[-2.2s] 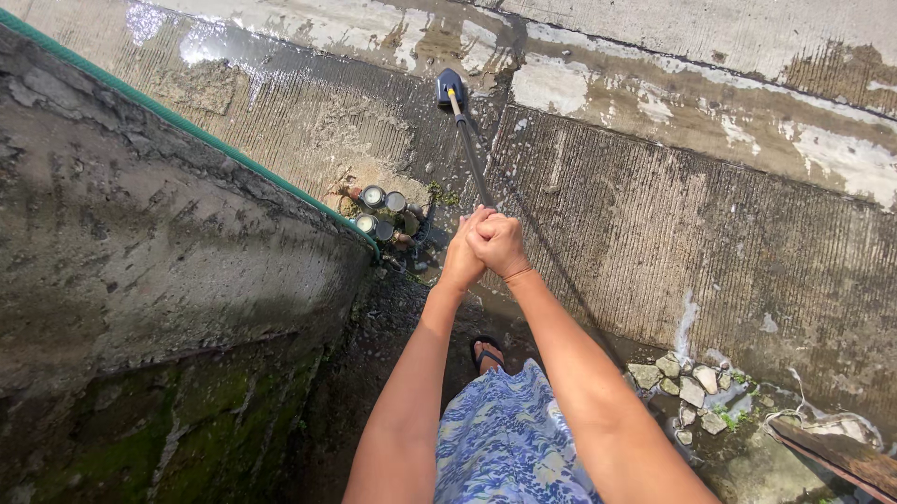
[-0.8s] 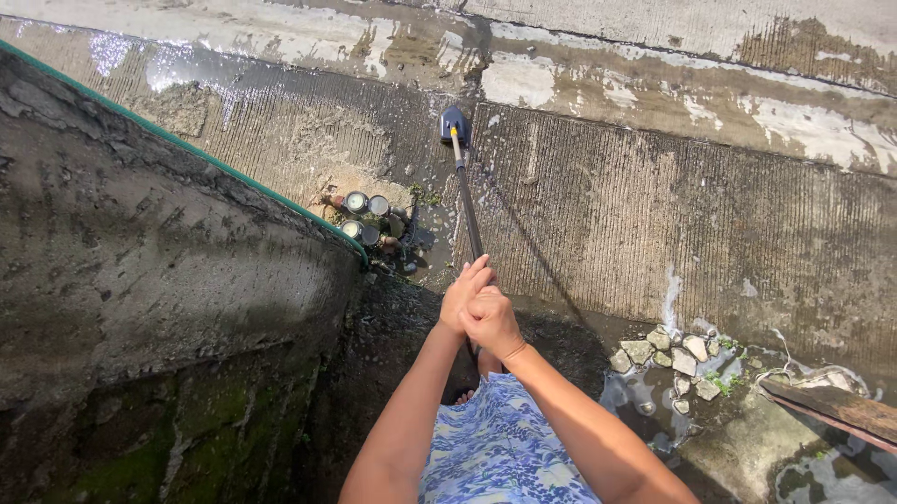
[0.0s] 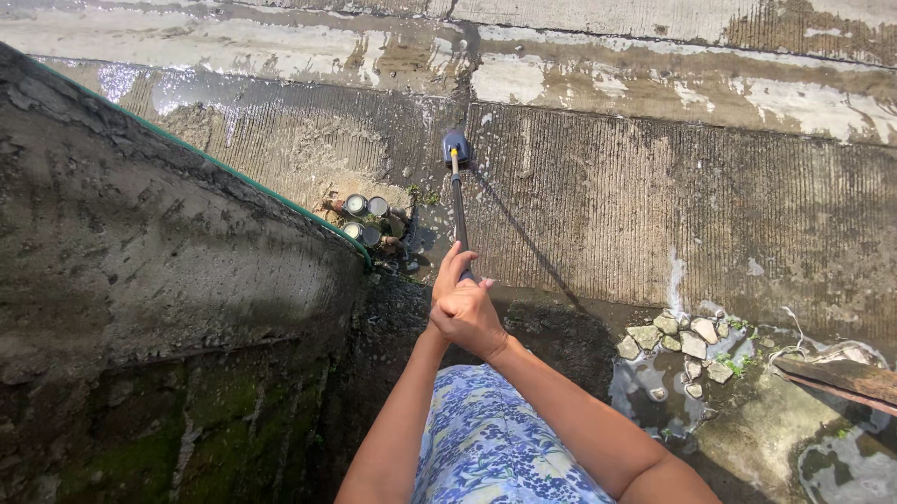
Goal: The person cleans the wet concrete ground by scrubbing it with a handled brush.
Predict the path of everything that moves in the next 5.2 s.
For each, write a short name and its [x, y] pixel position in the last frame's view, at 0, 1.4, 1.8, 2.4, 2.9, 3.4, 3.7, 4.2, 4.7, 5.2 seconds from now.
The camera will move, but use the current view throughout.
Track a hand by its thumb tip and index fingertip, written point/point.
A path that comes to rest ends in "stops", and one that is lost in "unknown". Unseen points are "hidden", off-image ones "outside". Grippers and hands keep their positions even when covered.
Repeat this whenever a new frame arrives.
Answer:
long-handled scrub brush with blue head: [458, 203] [491, 157] [480, 131] [470, 147] [449, 150] [422, 130] [419, 115] [417, 100] [421, 148] [440, 191]
left hand: [489, 282]/[472, 256] [524, 243]/[509, 245] [509, 212]/[504, 208] [517, 246]/[511, 238] [504, 251]/[497, 252] [467, 223]/[464, 221] [461, 205]/[456, 177] [463, 216]/[433, 181] [464, 233]/[448, 192] [495, 259]/[485, 240]
right hand: [439, 302]/[453, 312] [481, 258]/[500, 273] [472, 212]/[487, 231] [487, 255]/[505, 274] [479, 273]/[505, 282] [433, 236]/[452, 247] [441, 205]/[454, 215] [436, 168]/[450, 179] [442, 239]/[467, 247] [461, 290]/[487, 303]

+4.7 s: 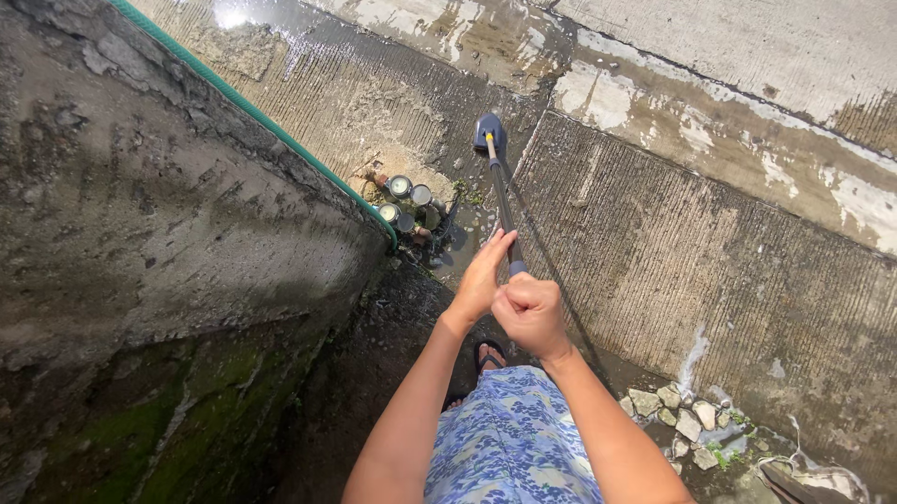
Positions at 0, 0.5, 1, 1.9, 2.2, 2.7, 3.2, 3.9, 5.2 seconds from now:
long-handled scrub brush with blue head: [500, 189] [509, 245] [513, 288] [492, 379] [488, 390] [494, 414] [487, 387] [518, 454] [537, 239]
left hand: [514, 283]/[511, 236] [540, 325]/[535, 301] [544, 406]/[527, 393] [533, 485]/[522, 478] [530, 503]/[523, 494] outside outside outside [541, 339]/[546, 334]
right hand: [498, 299]/[522, 317] [504, 364]/[528, 387] [494, 425]/[521, 441] outside outside outside outside outside [498, 381]/[516, 394]

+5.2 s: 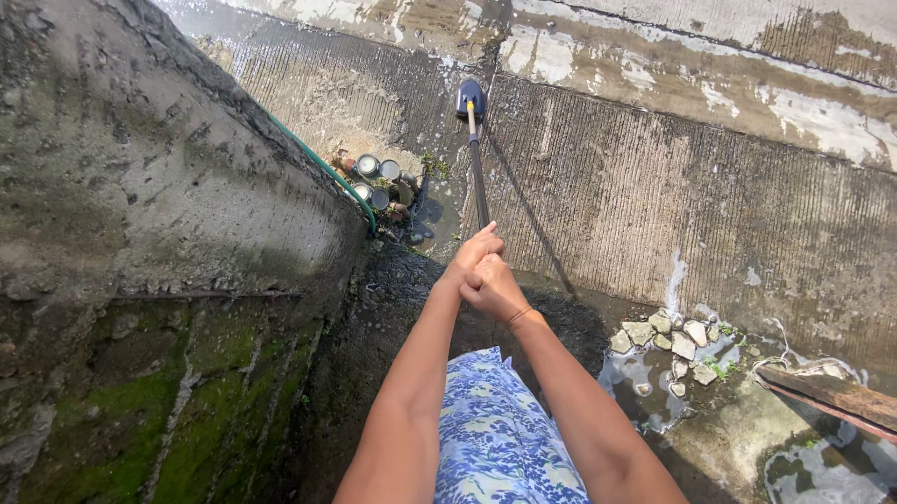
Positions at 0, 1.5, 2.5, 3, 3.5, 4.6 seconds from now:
long-handled scrub brush with blue head: [475, 155] [484, 99] [432, 55] [411, 24] [415, 25] [455, 132]
left hand: [501, 255]/[505, 250] [517, 185]/[516, 178] [469, 150]/[466, 147] [453, 125]/[451, 116] [457, 125]/[450, 122] [493, 238]/[483, 234]
right hand: [464, 289]/[482, 296] [497, 207]/[511, 213] [445, 171]/[462, 177] [425, 132]/[439, 140] [415, 133]/[428, 144] [445, 237]/[461, 254]

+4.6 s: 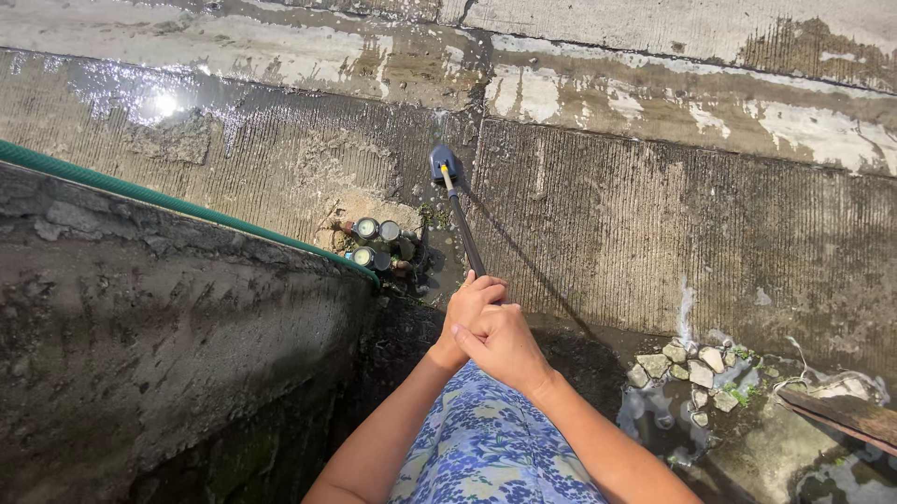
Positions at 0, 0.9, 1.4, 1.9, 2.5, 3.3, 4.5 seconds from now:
long-handled scrub brush with blue head: [460, 214] [482, 213] [490, 202] [491, 183] [465, 216] [453, 212] [449, 163]
left hand: [508, 311]/[497, 306] [513, 307]/[510, 304] [518, 291]/[511, 291] [511, 281]/[509, 277] [516, 339]/[512, 335] [492, 318]/[486, 312] [480, 257]/[478, 254]
right hand: [462, 332]/[479, 346] [486, 322]/[495, 337] [481, 304]/[493, 321] [488, 293]/[502, 310] [490, 389]/[523, 394] [452, 352]/[471, 363] [452, 281]/[468, 296]

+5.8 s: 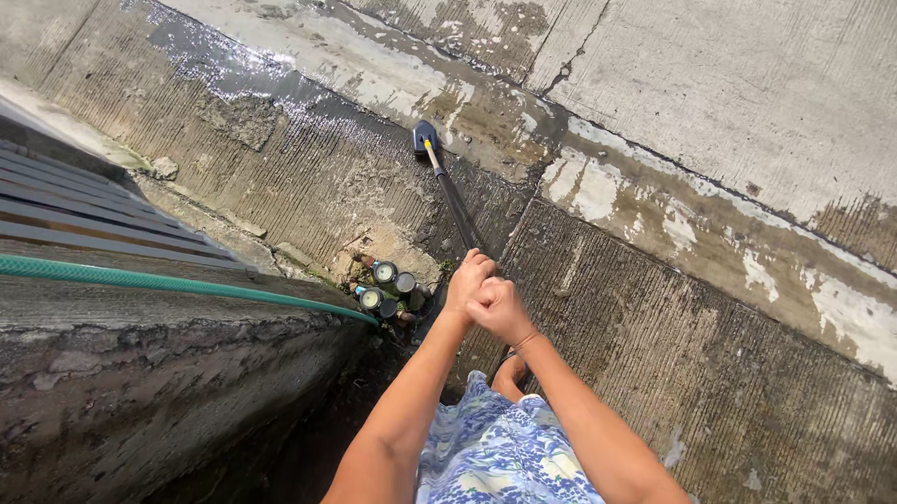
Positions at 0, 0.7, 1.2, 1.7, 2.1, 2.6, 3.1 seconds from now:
long-handled scrub brush with blue head: [448, 189] [436, 148] [407, 126] [372, 72] [362, 63] [354, 44] [352, 33]
left hand: [499, 279]/[492, 274] [492, 224]/[477, 225] [490, 213]/[488, 207] [458, 172]/[460, 164] [445, 158]/[447, 153] [428, 117]/[431, 116] [428, 98]/[431, 95]
right hand: [468, 300]/[482, 309] [464, 247]/[485, 252] [471, 238]/[495, 241] [440, 178]/[458, 181] [424, 163]/[439, 165] [407, 118]/[424, 119] [413, 92]/[434, 91]

